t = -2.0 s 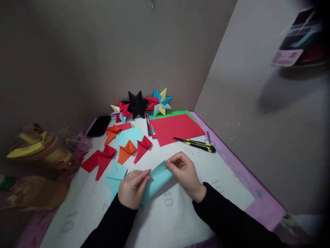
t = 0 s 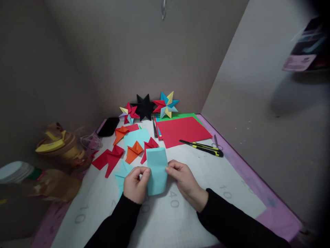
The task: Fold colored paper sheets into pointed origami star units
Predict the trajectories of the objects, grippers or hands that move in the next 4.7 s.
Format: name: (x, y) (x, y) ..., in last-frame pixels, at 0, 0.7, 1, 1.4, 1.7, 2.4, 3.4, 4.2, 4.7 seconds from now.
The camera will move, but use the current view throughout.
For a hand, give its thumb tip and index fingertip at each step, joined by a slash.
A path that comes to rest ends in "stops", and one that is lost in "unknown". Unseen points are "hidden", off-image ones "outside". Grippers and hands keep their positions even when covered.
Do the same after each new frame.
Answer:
light blue paper sheet: (157, 171) (159, 171) (159, 169) (169, 162) (160, 169) (156, 167) (157, 167) (158, 172) (159, 168)
left hand: (149, 170)/(150, 174) (157, 179)/(164, 175) (156, 178)/(161, 177) (146, 170)/(148, 172) (157, 176)/(157, 176) (151, 173)/(153, 173) (142, 167)/(144, 167) (150, 173)/(152, 173) (145, 171)/(147, 169)
right hand: (166, 169)/(170, 174) (163, 176)/(162, 179) (163, 177)/(160, 177) (176, 164)/(172, 165) (168, 175)/(164, 175) (179, 165)/(174, 162) (179, 159)/(176, 160) (174, 167)/(168, 167) (175, 164)/(172, 159)

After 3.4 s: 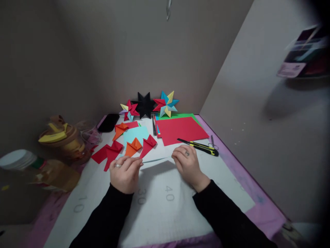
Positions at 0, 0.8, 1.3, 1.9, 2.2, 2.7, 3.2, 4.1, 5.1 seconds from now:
light blue paper sheet: (155, 162) (156, 167) (157, 162) (154, 159) (152, 161) (157, 194) (161, 220) (154, 163) (152, 162)
left hand: (140, 161)/(142, 161) (149, 167)/(151, 167) (144, 165)/(145, 163) (153, 168)/(155, 163) (153, 169)/(151, 156) (154, 169)/(148, 152) (157, 180)/(157, 169) (150, 166)/(147, 161) (162, 186)/(153, 174)
right hand: (176, 155)/(173, 156) (171, 162)/(166, 163) (172, 160)/(169, 155) (163, 163)/(165, 158) (161, 167)/(162, 161) (154, 172)/(154, 174) (156, 203)/(154, 174) (162, 169)/(162, 168) (161, 172)/(157, 168)

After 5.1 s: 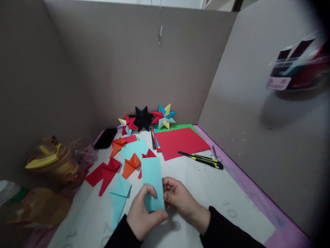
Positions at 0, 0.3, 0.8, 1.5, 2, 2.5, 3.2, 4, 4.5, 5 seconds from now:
light blue paper sheet: (153, 183) (154, 183) (151, 183) (156, 177) (159, 182) (166, 184) (166, 181) stops
left hand: (166, 214)/(155, 198) (166, 214)/(154, 198) (165, 206)/(154, 198) (145, 185)/(143, 190) (146, 186)/(143, 175) (162, 203)/(167, 198) (166, 217)/(173, 209) (163, 202)/(174, 194) (164, 203)/(172, 194) (163, 203)/(171, 195)
right hand: (164, 196)/(159, 190) (167, 196)/(159, 190) (161, 196)/(159, 190) (169, 179)/(173, 161) (178, 192)/(170, 196) (188, 192)/(179, 196) (177, 185)/(177, 189) (174, 182)/(174, 184) stops

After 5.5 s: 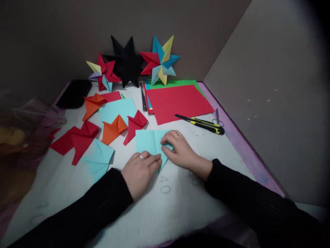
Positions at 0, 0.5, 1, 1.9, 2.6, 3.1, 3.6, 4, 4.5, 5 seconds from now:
light blue paper sheet: (155, 147) (156, 151) (155, 150) (156, 150) (156, 151) (155, 151) (156, 152) (167, 151) (165, 153) (168, 154)
left hand: (152, 168)/(162, 162) (149, 164)/(163, 163) (152, 167)/(162, 163) (151, 168)/(161, 162) (159, 191)/(165, 183) (161, 195)/(168, 188) (130, 161)/(120, 139) (165, 196)/(162, 167) (166, 201)/(163, 172) (161, 190)/(165, 182)
right hand: (166, 148)/(163, 147) (172, 171)/(161, 173) (175, 179)/(161, 181) (182, 149)/(179, 150) (174, 171)/(161, 170) (181, 150)/(170, 148) (175, 159)/(162, 159) (180, 154)/(171, 159) (167, 158)/(153, 152) (180, 131)/(172, 124)

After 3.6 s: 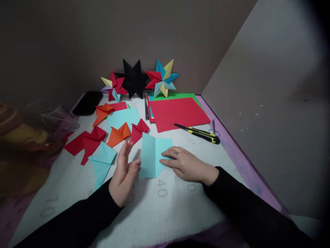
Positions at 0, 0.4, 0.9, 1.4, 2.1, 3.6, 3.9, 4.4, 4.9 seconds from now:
light blue paper sheet: (155, 156) (165, 156) (164, 157) (166, 158) (158, 160) (153, 159) stops
left hand: (133, 161)/(126, 142) (161, 197)/(161, 170) (163, 203)/(161, 175) (158, 190)/(162, 184) (155, 174)/(138, 155) (150, 168)/(146, 173) (151, 165)/(146, 170) stops
right hand: (172, 164)/(161, 162) (177, 158)/(169, 163) (165, 162)/(153, 156) (177, 138)/(171, 131) (166, 163)/(163, 159) (173, 176)/(166, 185) (173, 171)/(162, 178) (172, 177)/(163, 184) (172, 178)/(167, 185)

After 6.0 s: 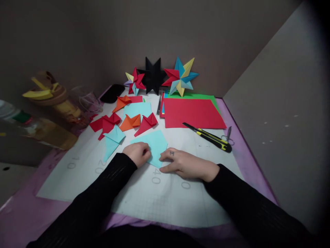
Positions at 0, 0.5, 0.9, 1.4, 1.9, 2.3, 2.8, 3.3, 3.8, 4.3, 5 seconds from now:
left hand: (149, 152)/(146, 155) (149, 152)/(146, 155) (149, 152)/(146, 155) (149, 152)/(147, 155) (149, 152)/(147, 155) (152, 154)/(150, 147) (137, 153)/(132, 138) (149, 165)/(155, 157) (147, 170)/(156, 163) (150, 178)/(164, 174) (157, 181)/(163, 173)
right hand: (168, 170)/(161, 174) (168, 169)/(156, 168) (167, 176)/(156, 169) (166, 181)/(156, 169) (166, 180)/(156, 170) (166, 181)/(155, 170) (166, 181)/(156, 170) (166, 183)/(157, 170) (166, 168)/(155, 159) (166, 167)/(155, 159) (159, 151)/(155, 145)

